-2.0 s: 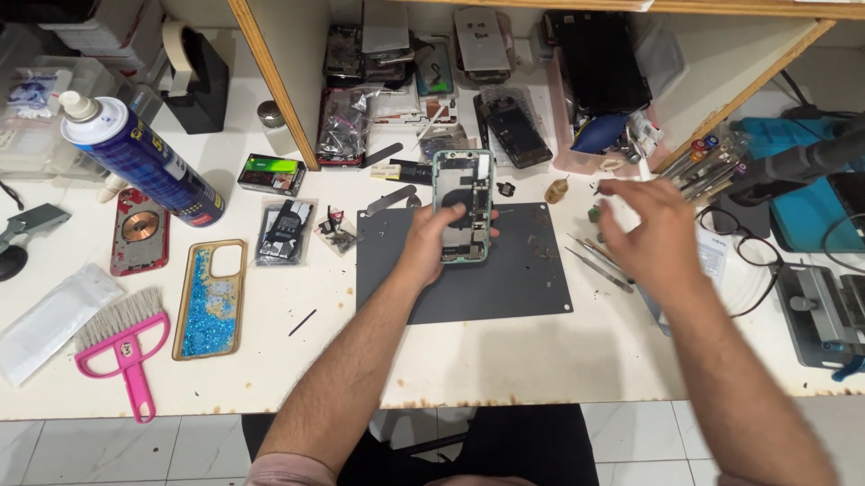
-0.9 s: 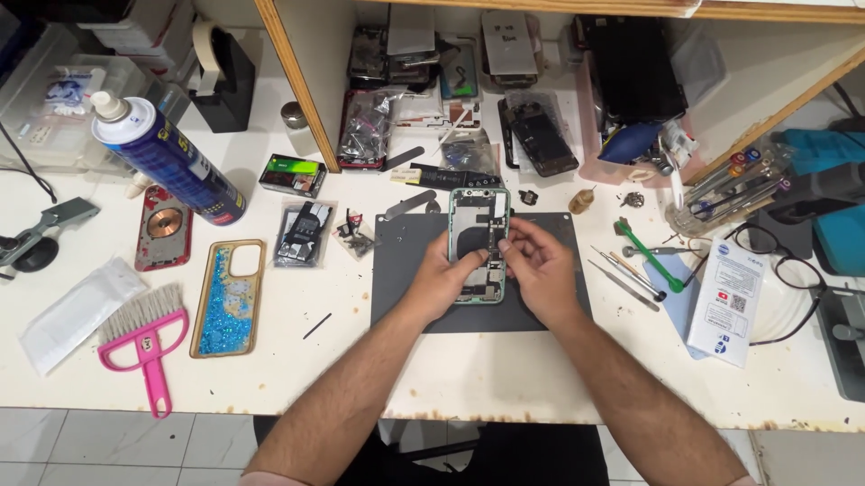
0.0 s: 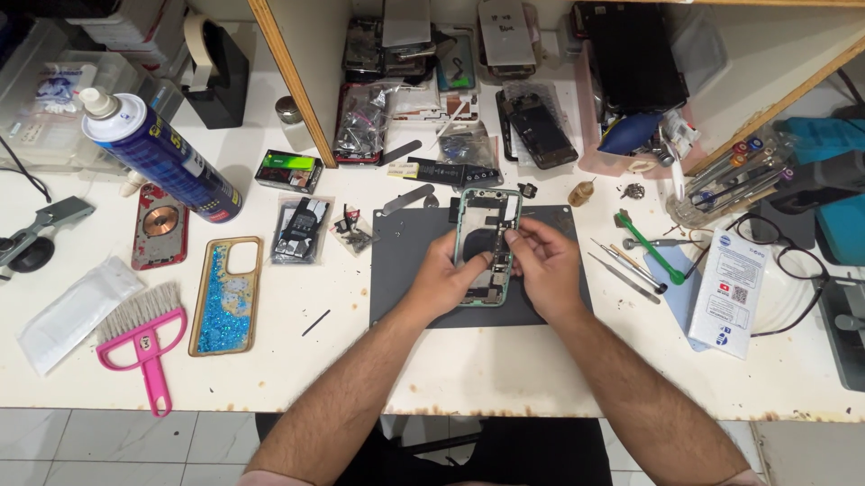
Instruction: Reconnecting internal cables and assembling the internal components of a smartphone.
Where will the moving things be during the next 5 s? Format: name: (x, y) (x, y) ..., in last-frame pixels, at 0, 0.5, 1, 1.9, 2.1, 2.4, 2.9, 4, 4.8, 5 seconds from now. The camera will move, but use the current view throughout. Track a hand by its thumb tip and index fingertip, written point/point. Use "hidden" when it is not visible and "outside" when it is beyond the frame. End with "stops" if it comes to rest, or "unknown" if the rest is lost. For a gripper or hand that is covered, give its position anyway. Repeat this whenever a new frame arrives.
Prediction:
opened mint green smartphone: (487, 247) (480, 243) (487, 244) (495, 250) (495, 252) (494, 258) (500, 265) (482, 259) (483, 263) (484, 266)
left hand: (485, 256)/(493, 246) (484, 235)/(489, 234) (484, 246)/(489, 257) (482, 240)/(505, 224) (488, 244)/(497, 217) (492, 258)/(488, 216) (504, 272)/(498, 225) (465, 249)/(500, 227) (464, 261)/(495, 237) (472, 263)/(500, 236)
right hand: (512, 236)/(513, 223) (507, 235)/(515, 213) (499, 236)/(503, 226) (501, 236)/(517, 211) (498, 238)/(510, 211) (497, 241)/(503, 213) (511, 232)/(510, 222) (515, 242)/(532, 208) stops

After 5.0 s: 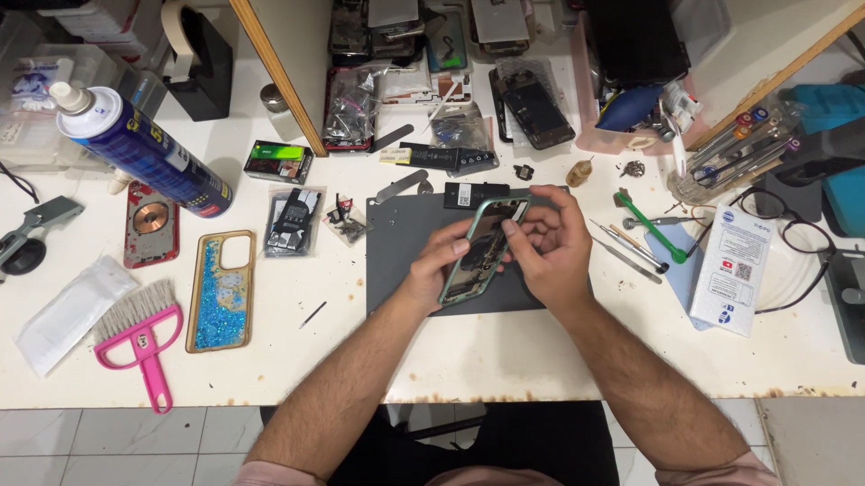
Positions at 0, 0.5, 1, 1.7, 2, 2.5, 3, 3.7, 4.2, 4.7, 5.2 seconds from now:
left hand: (468, 249)/(497, 220) (467, 251)/(496, 220) (461, 246)/(492, 216) (512, 259)/(481, 202) (518, 263)/(480, 206) (518, 261)/(477, 205) (517, 261)/(478, 206) (469, 234)/(506, 243) (462, 235)/(505, 242) (459, 236)/(505, 237) (455, 228)/(494, 220)
right hand: (510, 225)/(534, 191) (509, 227)/(534, 195) (508, 229)/(524, 202) (568, 216)/(512, 184) (533, 235)/(509, 187) (529, 228)/(498, 194) (529, 228)/(500, 191) (526, 215)/(523, 200) (525, 217)/(519, 200) (524, 218)/(521, 200) (516, 225)/(511, 200)

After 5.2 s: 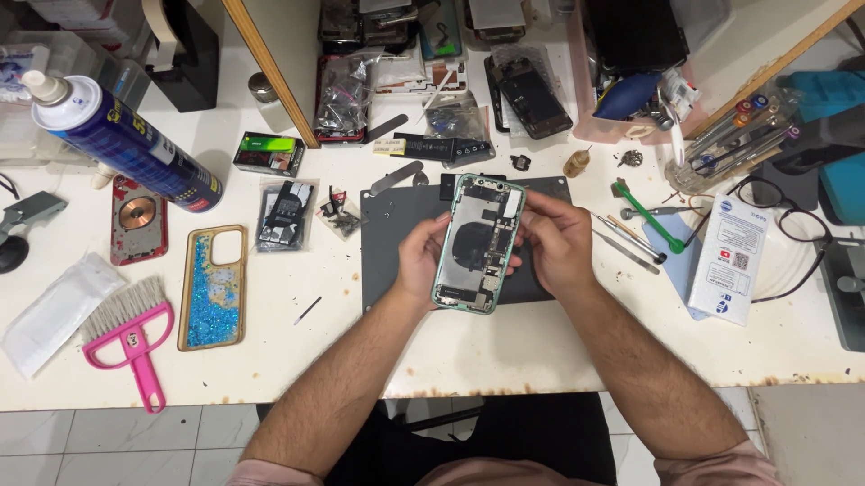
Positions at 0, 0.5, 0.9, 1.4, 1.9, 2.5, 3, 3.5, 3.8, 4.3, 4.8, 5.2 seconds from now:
opened mint green smartphone: (478, 244) (483, 244) (482, 244) (481, 242) (487, 234) (474, 229) (474, 222) (483, 215) (485, 215) (474, 211) stops
left hand: (452, 219)/(493, 211) (453, 220)/(494, 211) (454, 222)/(500, 213) (455, 223)/(498, 209) (448, 215)/(479, 210) (438, 210)/(461, 198) (445, 199)/(461, 198) (482, 230)/(476, 186) (475, 238)/(478, 188) (473, 225)/(465, 180) (481, 230)/(460, 176) (474, 223)/(457, 178)
right hand: (514, 215)/(510, 190) (516, 221)/(512, 192) (518, 214)/(514, 196) (511, 211)/(514, 194) (513, 202)/(519, 183) (501, 209)/(505, 189) (493, 223)/(500, 191) (501, 214)/(509, 184) (501, 214)/(509, 183) (501, 218)/(504, 185) (497, 227)/(505, 185) (492, 229)/(499, 188)

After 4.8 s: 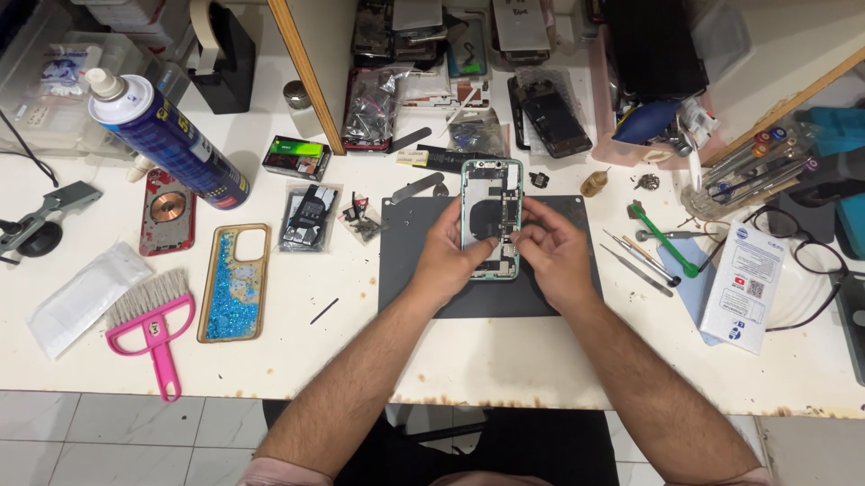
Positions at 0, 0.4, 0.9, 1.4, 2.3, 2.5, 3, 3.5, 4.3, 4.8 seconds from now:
opened mint green smartphone: (491, 220) (486, 223) (473, 219) (448, 210) (434, 198) (436, 198) (454, 201) (455, 204) (474, 217) (466, 211)
black phone battery with white label: (475, 197) (475, 197) (475, 197) (475, 197) (493, 202) (494, 205) (527, 187) (521, 205) (522, 225) (535, 189)
left hand: (499, 243)/(481, 189) (493, 236)/(478, 192) (452, 217)/(450, 196) (432, 196)/(437, 177) (404, 193)/(413, 171) (401, 200)/(408, 180) (420, 196)/(436, 171) (423, 195)/(437, 173) (414, 195)/(465, 182) (430, 185)/(456, 175)
right hand: (514, 241)/(523, 200) (509, 243)/(518, 203) (488, 254)/(501, 208) (508, 232)/(526, 194) (483, 220)/(485, 191) (490, 210)/(488, 195) (539, 187)/(541, 166) (539, 198)/(532, 190) (534, 213)/(507, 189) (548, 182)/(550, 165)

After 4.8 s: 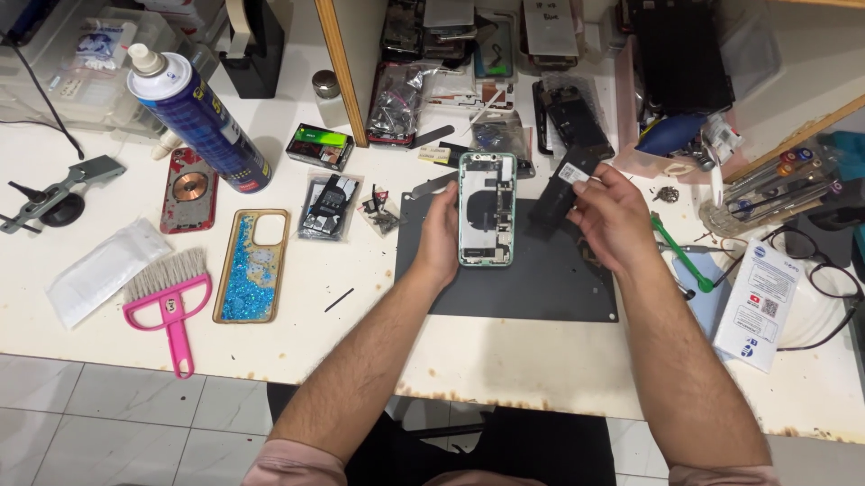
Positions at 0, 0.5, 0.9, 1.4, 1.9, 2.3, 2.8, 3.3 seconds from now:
opened mint green smartphone: (487, 209) (502, 217) (504, 217) (505, 218) (506, 219) (506, 221) (514, 226) (514, 226)
black phone battery with white label: (562, 190) (516, 217) (518, 216) (515, 216) (506, 225) stops
left hand: (453, 182)/(478, 173) (474, 194)/(491, 181) (500, 210)/(497, 182) (483, 199)/(499, 185) (478, 199)/(501, 185) (479, 199)/(501, 183) (504, 217)/(509, 190) (509, 225)/(512, 190)
right hand: (572, 186)/(575, 169) (529, 220)/(537, 175) (529, 215)/(535, 180) (525, 221)/(532, 177) (515, 229)/(519, 189) (512, 230)/(518, 194) (524, 214)/(521, 186) (522, 215)/(519, 186)

